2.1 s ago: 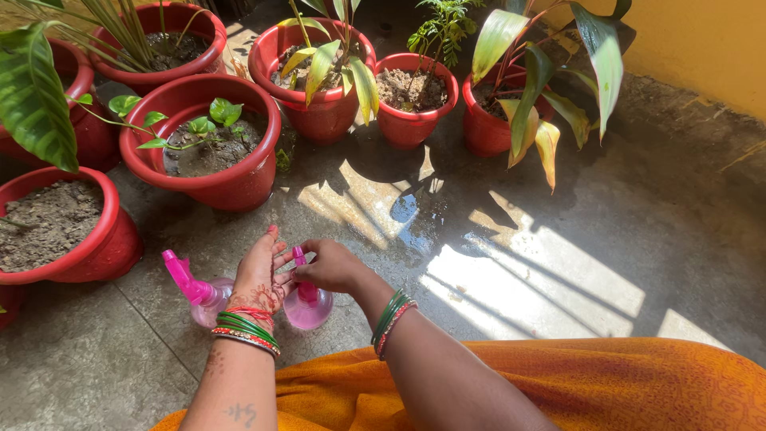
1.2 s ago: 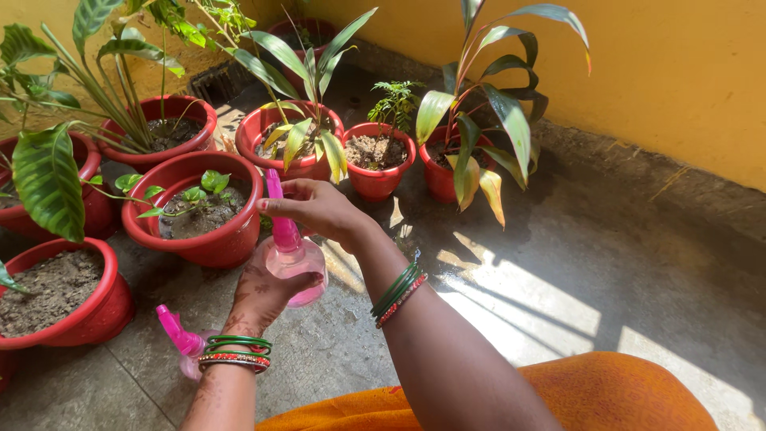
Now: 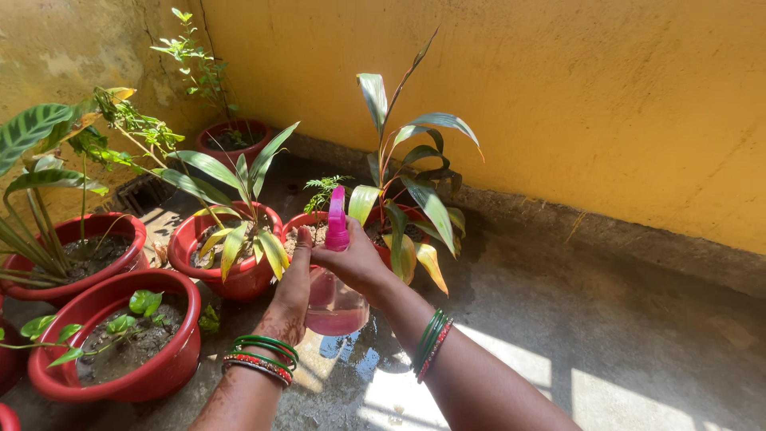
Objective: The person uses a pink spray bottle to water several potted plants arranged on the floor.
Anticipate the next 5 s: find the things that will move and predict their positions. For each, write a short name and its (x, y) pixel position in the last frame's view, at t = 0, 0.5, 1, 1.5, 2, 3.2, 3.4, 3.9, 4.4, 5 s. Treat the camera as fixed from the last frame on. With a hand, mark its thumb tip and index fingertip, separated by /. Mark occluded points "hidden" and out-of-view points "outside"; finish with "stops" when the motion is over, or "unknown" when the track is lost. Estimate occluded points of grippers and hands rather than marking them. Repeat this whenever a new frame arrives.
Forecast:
pink spray bottle: (336, 281) (361, 258) (370, 245) (378, 246) (381, 255) (380, 258) (381, 257) (386, 266) (391, 270) (396, 276)
left hand: (299, 230)/(331, 246) (334, 217)/(366, 234) (355, 215)/(377, 227) (359, 217)/(380, 227) (359, 220)/(384, 229) (364, 224)/(380, 234) (364, 225)/(379, 234) (371, 233)/(376, 247) (375, 234)/(389, 250) (380, 243)/(397, 261)
right hand: (307, 253)/(332, 221) (341, 231)/(360, 208) (356, 220)/(372, 206) (365, 219)/(381, 206) (367, 224)/(383, 209) (362, 228)/(378, 211) (366, 223)/(381, 215) (364, 232)/(386, 211) (373, 243)/(394, 221) (381, 244)/(404, 227)

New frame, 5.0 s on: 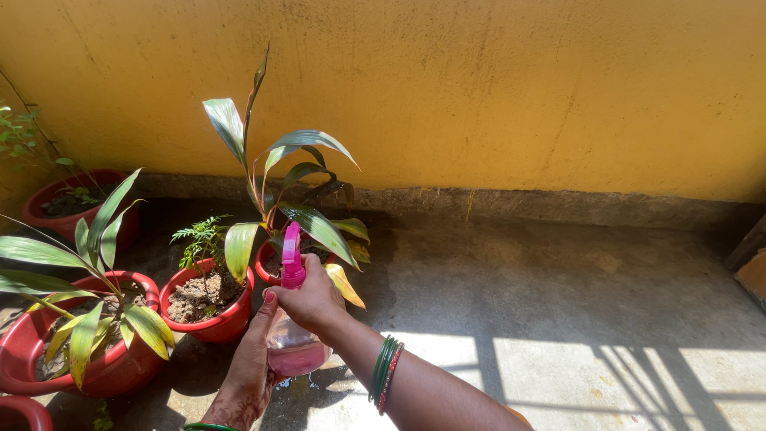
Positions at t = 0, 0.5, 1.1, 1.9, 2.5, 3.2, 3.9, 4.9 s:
pink spray bottle: (296, 324) (299, 326) (289, 334) (248, 346) (259, 334) (286, 378) (295, 356) (345, 329)
left hand: (265, 295)/(295, 304) (271, 291)/(296, 299) (260, 297)/(292, 311) (209, 309)/(244, 316) (199, 302)/(252, 304) (230, 334)/(274, 339) (241, 308)/(279, 320) (315, 290)/(330, 303)
right hand: (268, 296)/(294, 265) (269, 296)/(300, 263) (257, 304)/(286, 272) (215, 317)/(237, 293) (223, 315)/(250, 278) (258, 352)/(278, 322) (262, 341)/(274, 282) (321, 300)/(335, 278)

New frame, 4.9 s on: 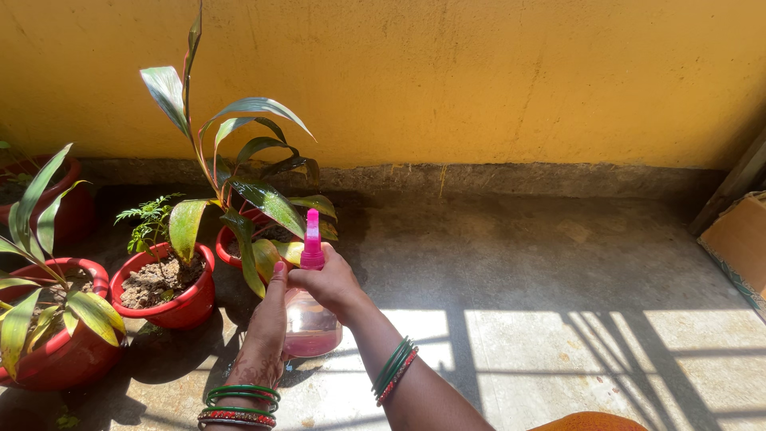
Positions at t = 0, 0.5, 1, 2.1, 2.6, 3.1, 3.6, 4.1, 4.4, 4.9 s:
pink spray bottle: (310, 305) (310, 294) (272, 251) (244, 247) (248, 244) (257, 245) (261, 239) (277, 235) (284, 232) (288, 234)
left hand: (276, 267)/(296, 281) (275, 257)/(306, 274) (235, 210)/(273, 228) (206, 211)/(242, 225) (211, 207)/(243, 220) (225, 208)/(249, 219) (241, 213)/(252, 219) (294, 245)/(268, 223) (304, 241)/(275, 221) (307, 243)/(277, 221)
right hand: (283, 277)/(299, 256) (286, 265)/(295, 247) (241, 222)/(254, 210) (212, 220)/(231, 205) (216, 218)/(240, 197) (232, 219)/(247, 200) (236, 214)/(250, 196) (240, 216)/(253, 189) (259, 212)/(277, 188) (263, 211)/(281, 192)

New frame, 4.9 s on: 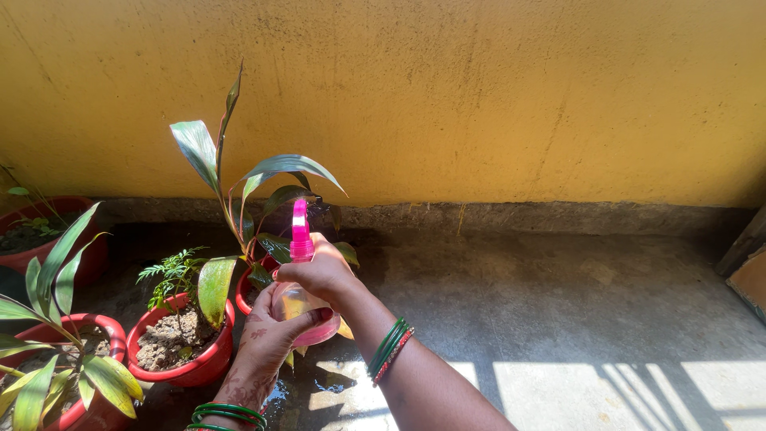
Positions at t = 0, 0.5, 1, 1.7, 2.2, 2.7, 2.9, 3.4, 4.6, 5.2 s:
pink spray bottle: (304, 297) (306, 302) (309, 323) (323, 347) (326, 354) (325, 362) (321, 361) (295, 368) (246, 370) (236, 327)
left hand: (327, 312)/(292, 280) (330, 317)/(297, 287) (333, 345)/(305, 304) (350, 366)/(311, 328) (356, 378)/(319, 337) (353, 383)/(319, 342) (352, 384)/(315, 342) (321, 375)/(289, 344) (279, 379)/(241, 348) (257, 350)/(223, 313)
right hand: (278, 274)/(296, 247) (280, 281)/(299, 255) (283, 304)/(301, 276) (297, 321)/(316, 295) (302, 333)/(322, 304) (299, 339)/(316, 311) (297, 341)/(315, 314) (263, 356)/(280, 310) (212, 359)/(225, 317) (201, 313)/(216, 274)

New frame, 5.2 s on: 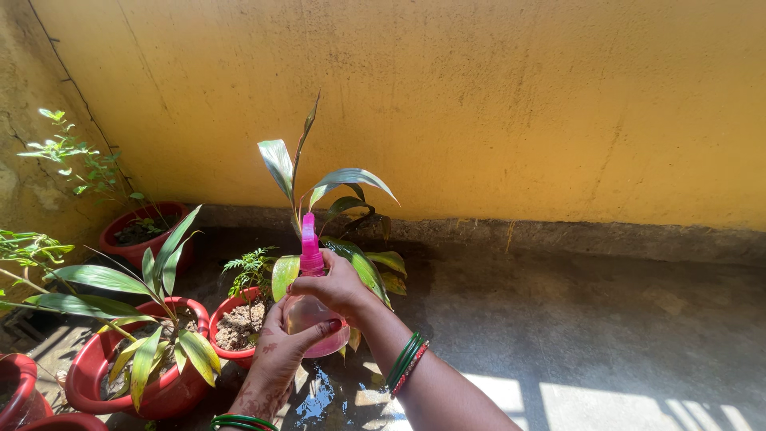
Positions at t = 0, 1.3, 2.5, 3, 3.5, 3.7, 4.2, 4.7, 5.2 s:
pink spray bottle: (316, 305) (314, 278) (292, 311) (212, 337) (163, 366) (169, 367) (171, 364) (168, 374) (170, 378)
left hand: (333, 324)/(305, 293) (329, 296)/(306, 274) (316, 333)/(292, 300) (127, 313)/(216, 312) (56, 353)/(139, 340) (63, 351)/(137, 343) (82, 347)/(146, 345) (86, 355)/(145, 353) (90, 360)/(145, 359)
right hand: (292, 288)/(302, 261) (284, 258)/(304, 221) (262, 291)/(276, 266) (165, 316)/(190, 279) (113, 353)/(129, 318) (124, 349)/(144, 313) (122, 346)/(141, 314) (113, 362)/(133, 321) (116, 367)/(137, 327)

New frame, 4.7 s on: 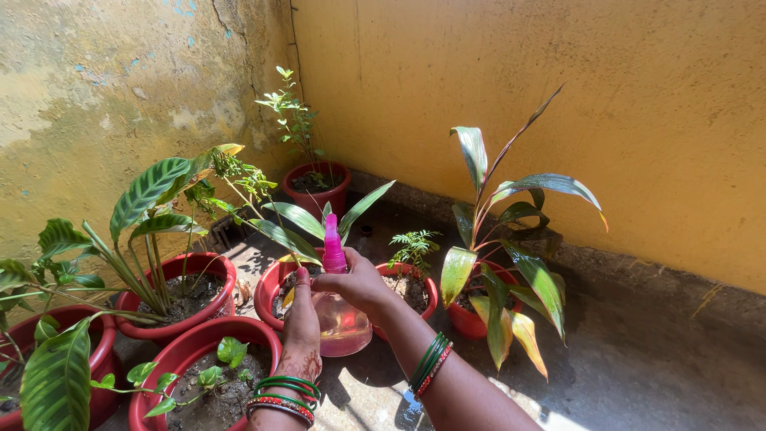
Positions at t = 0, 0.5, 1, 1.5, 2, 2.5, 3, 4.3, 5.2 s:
pink spray bottle: (337, 308) (338, 312) (336, 312) (330, 317) (328, 321) (338, 322) (343, 325) (339, 356) (349, 317)
left hand: (288, 271)/(317, 284) (289, 276)/(316, 289) (290, 279)/(314, 291) (289, 284)/(311, 296) (290, 286)/(310, 298) (297, 286)/(315, 296) (304, 289)/(319, 299) (302, 315)/(318, 330) (309, 285)/(332, 296)
right hand: (311, 284)/(321, 254) (311, 288)/(322, 260) (309, 292)/(318, 269) (301, 296)/(308, 273) (298, 299)/(310, 273) (305, 297)/(318, 272) (313, 304)/(323, 257) (313, 333)/(328, 303) (324, 295)/(333, 259)

